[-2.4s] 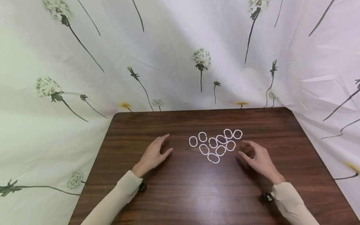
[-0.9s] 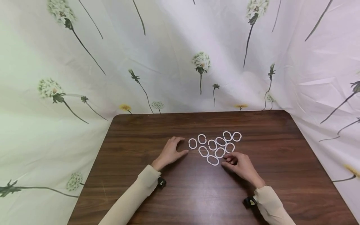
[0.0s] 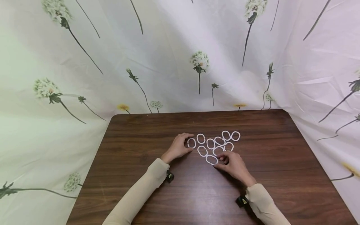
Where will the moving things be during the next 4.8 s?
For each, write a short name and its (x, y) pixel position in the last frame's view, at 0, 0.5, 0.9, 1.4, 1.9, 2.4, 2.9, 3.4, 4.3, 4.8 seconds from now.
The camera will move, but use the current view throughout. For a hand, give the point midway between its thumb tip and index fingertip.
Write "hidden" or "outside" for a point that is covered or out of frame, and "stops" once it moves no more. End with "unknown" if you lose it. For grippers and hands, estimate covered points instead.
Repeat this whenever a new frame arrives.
white plastic oval ring: (191, 143) (192, 144) (191, 146) (189, 147) (187, 150) (185, 153) (184, 154) (185, 155) (191, 154) (194, 156)
white plastic oval ring: (212, 160) (211, 160) (211, 161) (211, 161) (212, 160) (211, 160) (211, 159) (209, 158) (204, 159) (203, 157)
left hand: (186, 142) (187, 143) (187, 145) (186, 147) (182, 146) (178, 149) (176, 150) (178, 151) (183, 152) (186, 153)
right hand: (208, 162) (206, 161) (206, 162) (206, 161) (206, 159) (207, 157) (208, 157) (205, 158) (200, 159) (198, 158)

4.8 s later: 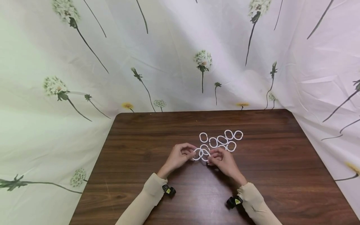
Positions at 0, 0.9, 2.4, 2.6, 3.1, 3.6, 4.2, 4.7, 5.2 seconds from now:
white plastic oval ring: (196, 154) (197, 155) (198, 153) (199, 154) (199, 156) (199, 161) (198, 164) (199, 165) (201, 168)
white plastic oval ring: (205, 156) (205, 153) (205, 152) (205, 151) (206, 150) (202, 152) (200, 156) stops
left hand: (189, 151) (189, 153) (189, 153) (190, 154) (189, 155) (190, 161) (189, 154) (188, 151) (189, 154)

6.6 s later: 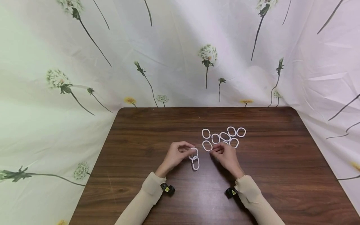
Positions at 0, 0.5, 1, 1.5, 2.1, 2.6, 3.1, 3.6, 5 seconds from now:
white plastic oval ring: (207, 146) (207, 145) (206, 146) (204, 146) (202, 145) (201, 146) (202, 145) (202, 148) (200, 149)
right hand: (205, 150) (202, 148) (201, 148) (201, 149) (197, 146) (196, 146) (197, 146) (198, 146) (196, 150)

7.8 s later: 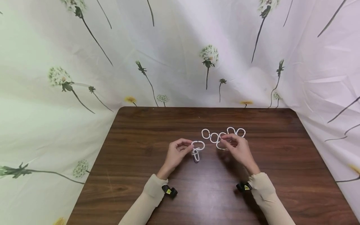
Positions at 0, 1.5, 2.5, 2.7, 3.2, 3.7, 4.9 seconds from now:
right hand: (214, 140) (219, 146) (215, 148) (213, 149) (212, 149) (212, 149) (213, 147)

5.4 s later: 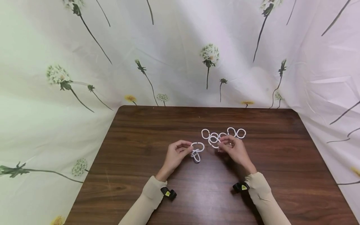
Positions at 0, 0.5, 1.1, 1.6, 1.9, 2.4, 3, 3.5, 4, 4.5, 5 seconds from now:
white plastic oval ring: (195, 153) (195, 153) (197, 152) (198, 152) (198, 152) (199, 152) (202, 152) stops
white plastic oval ring: (214, 142) (211, 139) (206, 139) (203, 138) (203, 139) (206, 139) (205, 139) (203, 140) (206, 135) stops
right hand: (211, 142) (207, 139) (202, 139) stops

